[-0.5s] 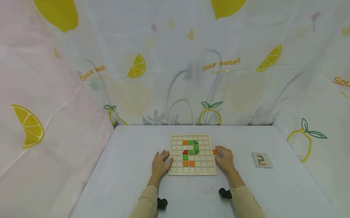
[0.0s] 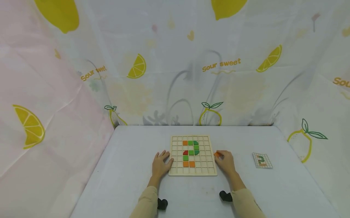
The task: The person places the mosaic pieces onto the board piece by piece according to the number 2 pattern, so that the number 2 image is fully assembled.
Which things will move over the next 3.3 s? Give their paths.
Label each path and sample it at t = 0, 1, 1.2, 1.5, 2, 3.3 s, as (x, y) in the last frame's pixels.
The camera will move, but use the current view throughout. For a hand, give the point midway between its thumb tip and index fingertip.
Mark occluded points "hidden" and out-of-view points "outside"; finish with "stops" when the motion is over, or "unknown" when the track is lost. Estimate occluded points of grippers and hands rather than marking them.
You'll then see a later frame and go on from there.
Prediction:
orange square mosaic tile: (217, 154) (218, 155) (216, 155) (206, 157) (199, 163) (198, 164)
right hand: (213, 154) (215, 156) (212, 155) (203, 159) (195, 164) (195, 164)

